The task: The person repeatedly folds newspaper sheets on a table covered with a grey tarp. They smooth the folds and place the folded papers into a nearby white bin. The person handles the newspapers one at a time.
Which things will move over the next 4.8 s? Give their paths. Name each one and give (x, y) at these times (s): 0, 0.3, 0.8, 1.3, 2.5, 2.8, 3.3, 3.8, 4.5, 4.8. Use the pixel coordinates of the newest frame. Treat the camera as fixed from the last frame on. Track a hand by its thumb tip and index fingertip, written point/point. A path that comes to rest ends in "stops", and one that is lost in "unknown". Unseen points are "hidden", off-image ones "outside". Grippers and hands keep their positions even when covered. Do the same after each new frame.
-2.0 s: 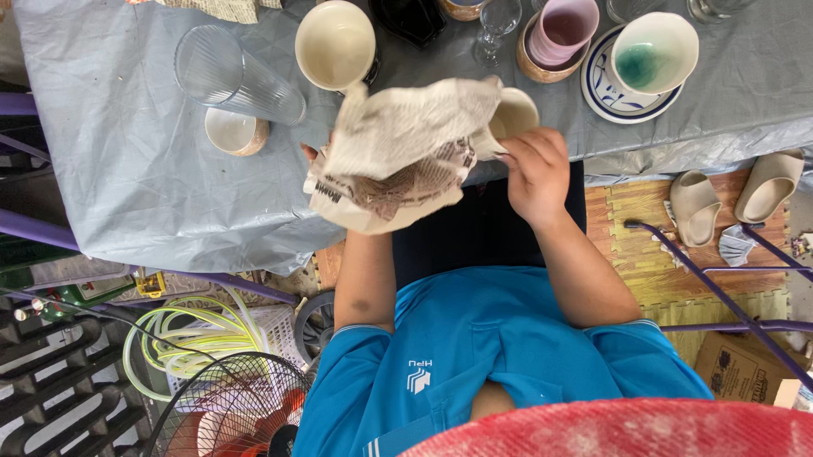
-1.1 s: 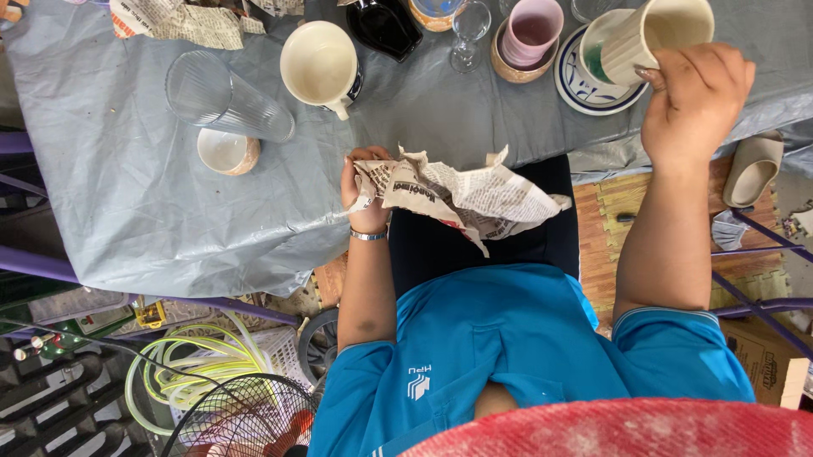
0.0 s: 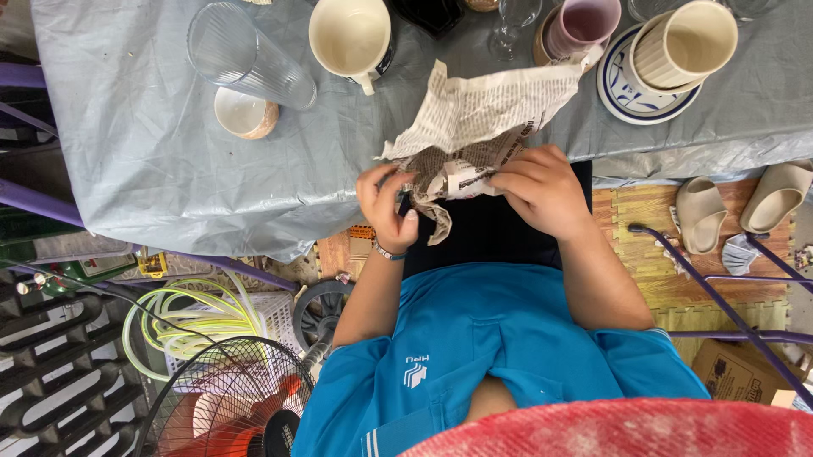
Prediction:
newspaper sheet with red print: (476, 133) (454, 164) (450, 172) (472, 162) (462, 141) (456, 153) (459, 134) (447, 131) (459, 140) (462, 143)
left hand: (420, 203)/(407, 175) (393, 174)/(372, 150) (396, 188)/(380, 160) (421, 212)/(400, 181) (422, 202)/(412, 198) (412, 209)/(401, 182) (390, 169)/(387, 170) (378, 163)/(352, 151) (446, 141)/(426, 104) (467, 170)/(455, 110)
right hand: (503, 189)/(497, 178) (525, 184)/(532, 187) (519, 191)/(513, 152) (530, 182)/(522, 169) (510, 119)/(525, 119) (509, 152)/(506, 137) (522, 141)/(525, 131) (511, 110)/(527, 123) (528, 186)/(531, 181) (547, 166)/(532, 166)

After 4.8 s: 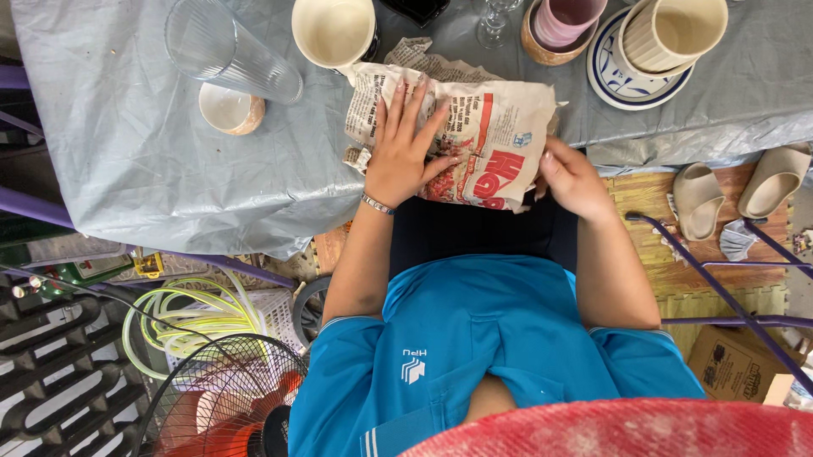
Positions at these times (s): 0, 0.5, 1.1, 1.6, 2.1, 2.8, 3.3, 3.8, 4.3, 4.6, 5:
newspaper sheet with red print: (455, 135) (458, 132) (465, 129) (490, 123) (500, 127) (502, 117) (499, 117) (495, 111) (494, 113) (497, 119) (497, 127)
left hand: (461, 162)/(447, 100) (466, 161)/(458, 97) (417, 107)/(384, 62) (466, 121)/(456, 52) (449, 98)/(429, 41) (439, 98)/(417, 45) (432, 91)/(397, 40) (455, 109)/(438, 73) (479, 127)/(466, 79) stops
right hand: (542, 156)/(526, 156) (536, 124)/(535, 127) (549, 141)/(552, 130) (574, 131)/(579, 123) (589, 123)/(586, 129) (450, 141)/(438, 95) (459, 133)/(470, 88) (459, 126)/(470, 81) (510, 169)/(542, 127) (558, 192)/(598, 161) (531, 196)/(533, 181)

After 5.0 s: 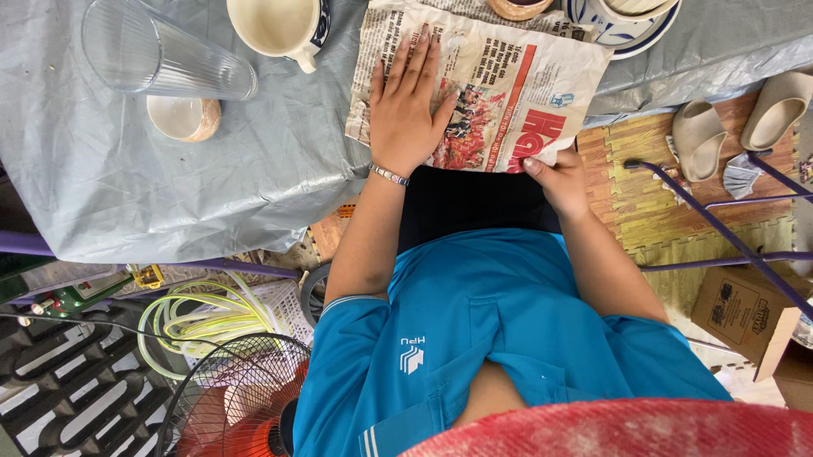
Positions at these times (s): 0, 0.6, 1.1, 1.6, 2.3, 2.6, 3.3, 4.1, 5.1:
newspaper sheet with red print: (478, 89) (477, 89) (489, 107) (457, 77) (443, 72) (445, 65) (439, 84) (438, 74) (439, 71)
left hand: (454, 95)/(432, 41) (457, 87)/(430, 32) (475, 112)/(456, 52) (467, 110)/(455, 53) (393, 61)/(381, 10) (380, 98)/(370, 57) (427, 135)/(409, 84) (400, 87)/(382, 76) (438, 85)/(403, 33)
right hand: (521, 158)/(522, 141) (541, 147)/(557, 149) (560, 145)/(565, 129) (455, 168)/(468, 124) (405, 185)/(390, 133) (416, 177)/(391, 130) (468, 147)/(446, 130) (475, 68)/(480, 31) (458, 90)/(492, 39)

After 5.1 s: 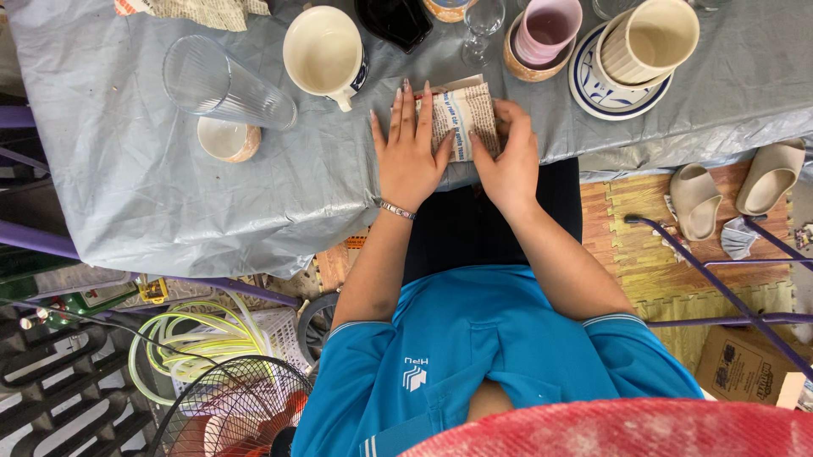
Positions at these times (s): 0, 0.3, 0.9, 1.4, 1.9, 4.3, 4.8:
newspaper sheet with red print: (455, 122) (454, 122) (473, 133) (455, 127) (467, 123) hidden hidden
left hand: (452, 134)/(425, 87) (460, 145)/(428, 94) (454, 160)/(461, 147) (442, 137)/(428, 105) (455, 145)/(451, 103) (465, 129)/(462, 108) (479, 121)/(471, 104)
right hand: (471, 139)/(504, 98) (487, 124)/(485, 115) (495, 186)/(491, 154) (470, 114)/(480, 102) (469, 181)/(479, 126) unknown

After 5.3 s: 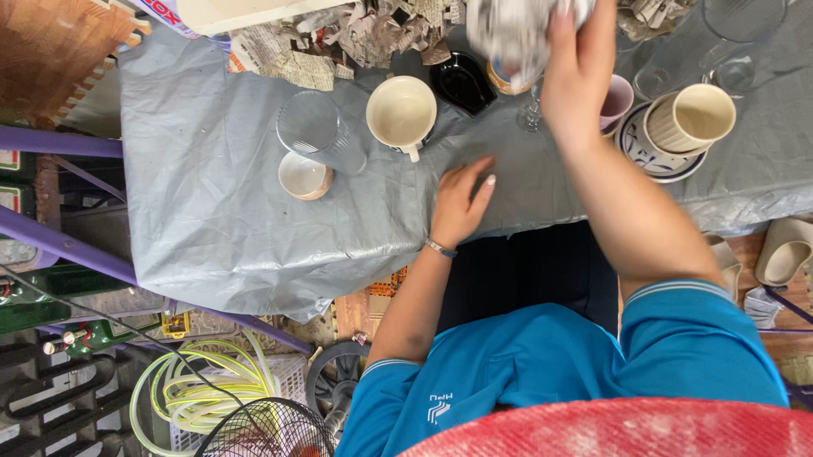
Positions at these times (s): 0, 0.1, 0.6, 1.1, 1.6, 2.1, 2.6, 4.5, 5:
black-and-white newspaper sheet: (518, 32) (505, 130) (467, 179) (475, 185) (499, 190) (521, 196) (497, 192) (489, 172) (491, 182)
left hand: (495, 178)/(493, 155) (475, 175)/(474, 147) (442, 170)/(443, 159) (451, 179)/(453, 157) (486, 196)/(472, 167) (451, 190)/(458, 194) (479, 216)/(469, 218) (456, 180)/(436, 146) (459, 178)/(448, 144)
right hand: (557, 1)/outside (528, 109)/(529, 89) (483, 206)/(495, 149) (473, 218)/(474, 183) (524, 165)/(518, 168) (592, 167)/(586, 171) (507, 224)/(497, 199) unknown

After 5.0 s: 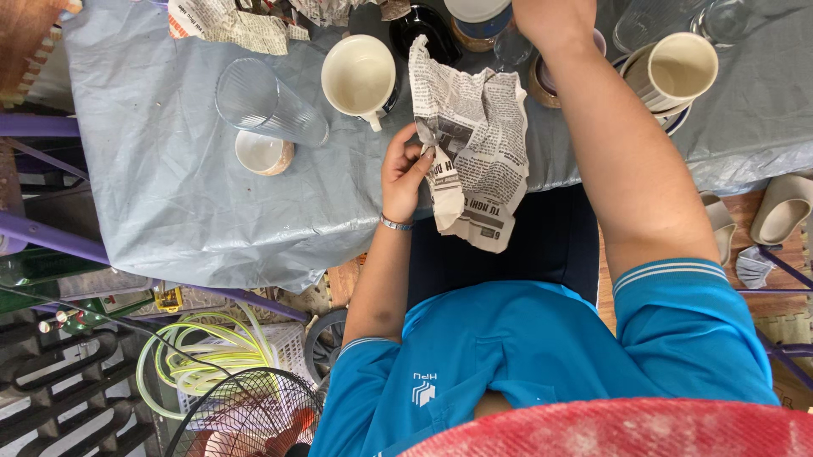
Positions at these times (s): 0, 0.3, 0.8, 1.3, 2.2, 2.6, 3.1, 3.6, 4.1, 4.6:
black-and-white newspaper sheet: (470, 146) (476, 144) (479, 143) (469, 157) (467, 156) (465, 154) (470, 162) (471, 167) (475, 169) (467, 168)
left hand: (437, 143)/(423, 106) (437, 144)/(425, 110) (439, 154)/(418, 106) (422, 198)/(442, 163) (408, 177)/(385, 161) (475, 185)/(491, 153) (474, 187)/(436, 140) (468, 198)/(437, 138) (440, 168)/(435, 139) (478, 181)/(453, 135)

